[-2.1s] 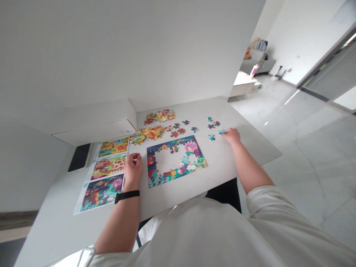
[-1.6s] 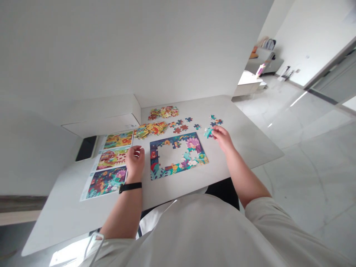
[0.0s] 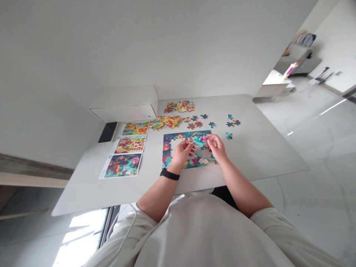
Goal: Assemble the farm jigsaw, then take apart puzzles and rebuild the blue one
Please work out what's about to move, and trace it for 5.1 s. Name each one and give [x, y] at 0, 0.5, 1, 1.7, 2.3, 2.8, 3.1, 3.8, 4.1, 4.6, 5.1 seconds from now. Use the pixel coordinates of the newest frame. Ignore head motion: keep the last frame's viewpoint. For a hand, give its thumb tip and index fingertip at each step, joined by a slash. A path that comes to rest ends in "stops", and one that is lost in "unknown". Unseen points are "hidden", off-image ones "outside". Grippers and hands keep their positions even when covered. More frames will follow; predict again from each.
teal jigsaw piece: [199, 141] [199, 142] [204, 149] stops
left hand: [195, 142]/[192, 146] [196, 142]/[193, 146] [198, 149]/[198, 147] [199, 157]/[201, 153] [199, 158]/[202, 155] [204, 159]/[207, 155] [204, 161]/[207, 156] [205, 163]/[207, 156] [205, 162]/[207, 154] [169, 154]/[167, 142] [169, 156]/[168, 145]
right hand: [207, 140]/[206, 138] [204, 147]/[201, 143] [210, 151]/[206, 149] [211, 156]/[207, 154] [210, 156]/[206, 155] [209, 159]/[206, 155] [208, 159]/[206, 156] [209, 160]/[205, 155] [209, 159]/[205, 154] [209, 152]/[206, 152] [210, 147]/[207, 144]

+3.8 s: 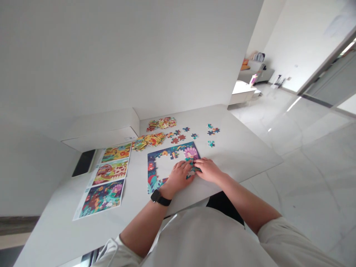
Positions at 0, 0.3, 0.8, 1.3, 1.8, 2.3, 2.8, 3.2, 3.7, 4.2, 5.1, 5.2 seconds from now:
orange jigsaw piece: [170, 135] [170, 135] [170, 135] [170, 135] [170, 135] [170, 135] [170, 135] [172, 136] [178, 140] [175, 157] [170, 161] [168, 160]
left hand: [193, 176]/[194, 168] [193, 175]/[194, 166] [156, 173]/[153, 161] [156, 176]/[154, 164] [139, 160]/[142, 167] [139, 161]/[139, 172] [133, 159]/[136, 171] [133, 159]/[136, 169] [135, 158]/[138, 168] [168, 161]/[166, 158] [168, 164]/[167, 166] [166, 163]/[166, 166]
right hand: [196, 171]/[192, 167] [196, 170]/[192, 166] [195, 164]/[192, 164] [196, 158]/[193, 156] [201, 153]/[198, 151] [197, 146]/[194, 144] [177, 134]/[175, 133] [174, 138]/[173, 133] [179, 138]/[180, 137] [178, 154]/[177, 151] [175, 160]/[174, 157] [175, 160]/[173, 156]

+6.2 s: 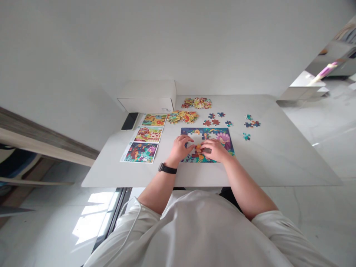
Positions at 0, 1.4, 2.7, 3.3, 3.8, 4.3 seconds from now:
teal and white jigsaw piece: [246, 136] [246, 136] [246, 136] [246, 136] [247, 135] [251, 123]
left hand: [193, 145]/[194, 142] [194, 145]/[194, 140] [174, 125]/[175, 134] [175, 125]/[175, 134] stops
right hand: [202, 152]/[199, 150] [207, 142]/[203, 141] [214, 137]/[212, 130] [254, 138]/[253, 133] [247, 140]/[247, 136] [249, 124]/[254, 123]

